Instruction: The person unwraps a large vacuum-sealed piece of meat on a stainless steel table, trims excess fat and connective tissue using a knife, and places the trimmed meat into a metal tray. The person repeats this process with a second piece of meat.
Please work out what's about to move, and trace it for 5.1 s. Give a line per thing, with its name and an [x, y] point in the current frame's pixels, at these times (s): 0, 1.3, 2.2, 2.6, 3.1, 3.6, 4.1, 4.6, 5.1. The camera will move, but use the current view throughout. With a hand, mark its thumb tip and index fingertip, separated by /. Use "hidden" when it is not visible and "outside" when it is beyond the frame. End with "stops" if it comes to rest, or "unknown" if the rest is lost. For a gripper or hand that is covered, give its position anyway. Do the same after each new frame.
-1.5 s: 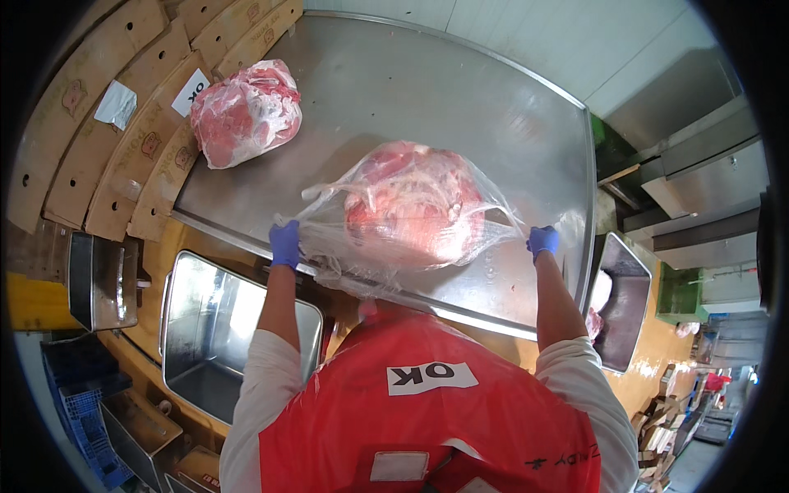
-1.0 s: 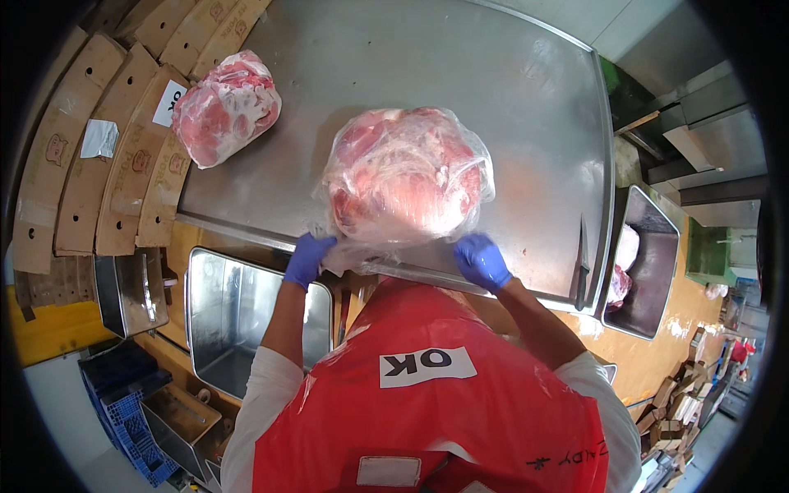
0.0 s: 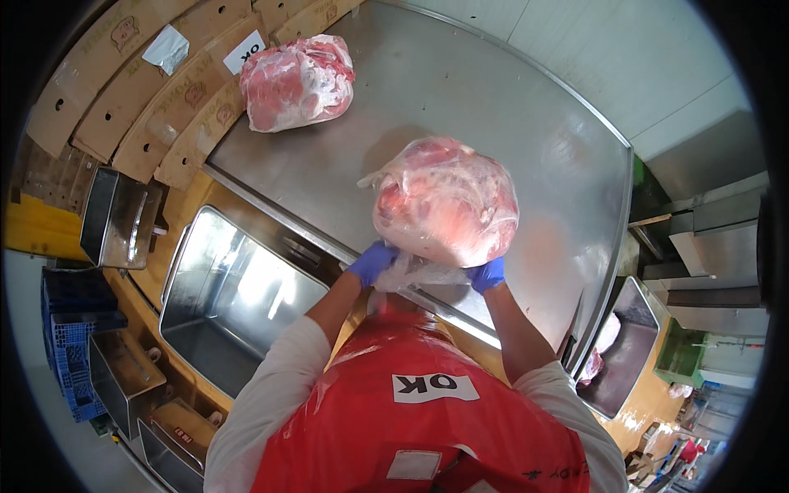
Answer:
large raw pork leg: [446, 202] [429, 184] [422, 188] [425, 187] [426, 206] [461, 125] [468, 109] [453, 117] [450, 127]
clear plastic wrap: [428, 244] [406, 255] [412, 270] [419, 269] [401, 275] [438, 208] [419, 231] [428, 189] [433, 174]
left hand: [399, 250]/[405, 247] [344, 219]/[349, 213] [404, 249]/[407, 254] [419, 260]/[414, 260] [398, 254]/[406, 253] [431, 204]/[435, 205] [355, 275]/[357, 266] [436, 154]/[412, 140] [412, 144]/[404, 132]
right hand: [491, 234]/[475, 225] [469, 275]/[472, 282] [451, 235]/[442, 236] [462, 223]/[453, 222] [428, 269]/[425, 270] [454, 251]/[448, 257] [441, 278]/[447, 276] [467, 116]/[473, 109] [496, 149]/[492, 151]

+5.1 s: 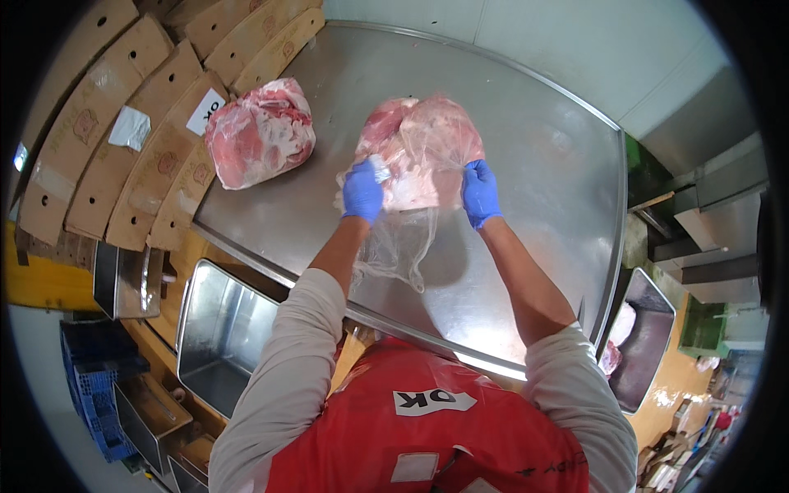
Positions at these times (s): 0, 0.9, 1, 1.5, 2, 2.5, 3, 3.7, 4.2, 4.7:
large raw pork leg: [419, 153] [424, 229] [428, 230] [427, 226] [425, 235] [437, 231] [426, 238] [422, 165] [416, 178] [418, 176]
clear plastic wrap: [407, 207] [406, 252] [409, 244] [413, 230] [414, 254] [421, 246] [404, 297] [420, 296] [407, 268] [411, 278]
left hand: [382, 179]/[372, 167] [341, 224]/[350, 220] [344, 224]/[349, 217] [369, 155]/[362, 163] [365, 268]/[371, 262] [370, 270]/[373, 266] [358, 285]/[365, 266] [343, 333]/[347, 321] [342, 229]/[339, 217] [409, 233]/[412, 234]
right hand: [470, 169]/[466, 172] [496, 208]/[496, 204] [518, 214]/[516, 213] [542, 207]/[542, 200] [480, 289]/[476, 281] [489, 244]/[482, 235] [487, 276]/[481, 281] [521, 329]/[515, 338] [483, 238]/[485, 232] [417, 227]/[418, 220]

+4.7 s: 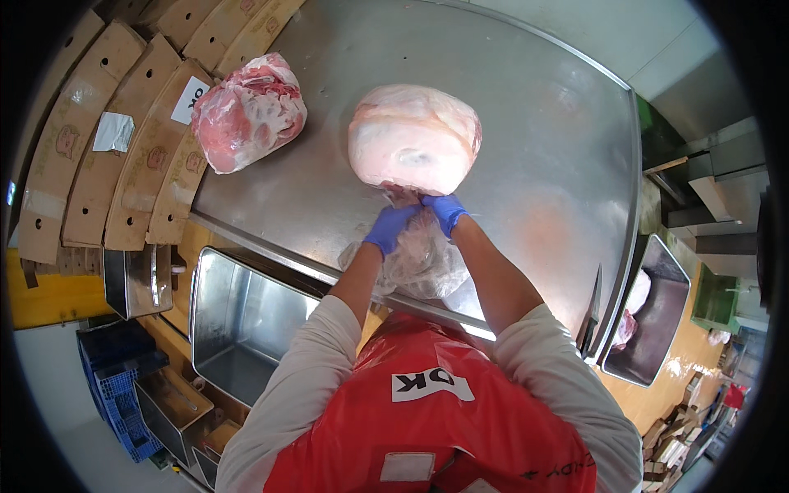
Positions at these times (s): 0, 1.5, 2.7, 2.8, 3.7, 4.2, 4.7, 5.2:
large raw pork leg: [414, 141] [417, 172] [416, 176] [415, 177] [413, 157] [420, 183] [419, 216] [404, 241]
clear plastic wrap: [415, 249] [410, 214] [417, 226] [417, 227] [382, 194] [385, 160] [412, 183] [392, 193]
left hand: [410, 202]/[414, 202] [423, 189]/[396, 174] [423, 214]/[423, 192] [426, 217]/[423, 195] [380, 178]/[386, 167] [378, 155]/[365, 134] [425, 200]/[424, 174] [385, 211]/[384, 195]
right hand: [418, 195]/[419, 187] [422, 233]/[419, 211] [432, 251]/[442, 220] [429, 253]/[438, 224] [429, 264]/[441, 219] [423, 208]/[422, 186] [433, 185]/[416, 166] [457, 220]/[458, 209]

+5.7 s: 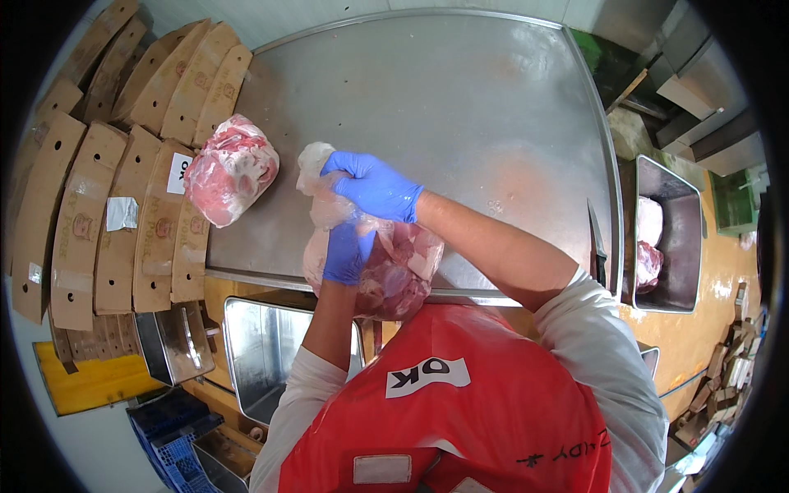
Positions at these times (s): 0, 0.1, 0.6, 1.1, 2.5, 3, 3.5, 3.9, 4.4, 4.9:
large raw pork leg: [380, 256] [380, 256] [400, 251] [442, 234] [437, 229] [454, 229] [457, 235] [488, 236] [686, 231] [710, 293]
clear plastic wrap: [328, 189] [327, 188] [390, 156] [431, 142] [408, 105] [343, 177] [377, 194] [400, 181] [655, 136] [669, 238]
left hand: [366, 224]/[364, 211] [352, 209]/[358, 195] [378, 149]/[400, 146] [427, 134]/[441, 132] [419, 108]/[399, 74] [345, 184]/[355, 177] [382, 223]/[399, 215] [412, 215]/[425, 209] [651, 144]/[657, 151] [671, 240]/[672, 237]
right hand: [333, 184]/[323, 180] [333, 189]/[319, 182] [413, 247]/[413, 205] [437, 206]/[431, 195] [416, 174]/[416, 164] [482, 197]/[497, 178] [513, 206]/[489, 212] [542, 211]/[513, 213] [692, 289]/[683, 256] [672, 304]/[657, 266]

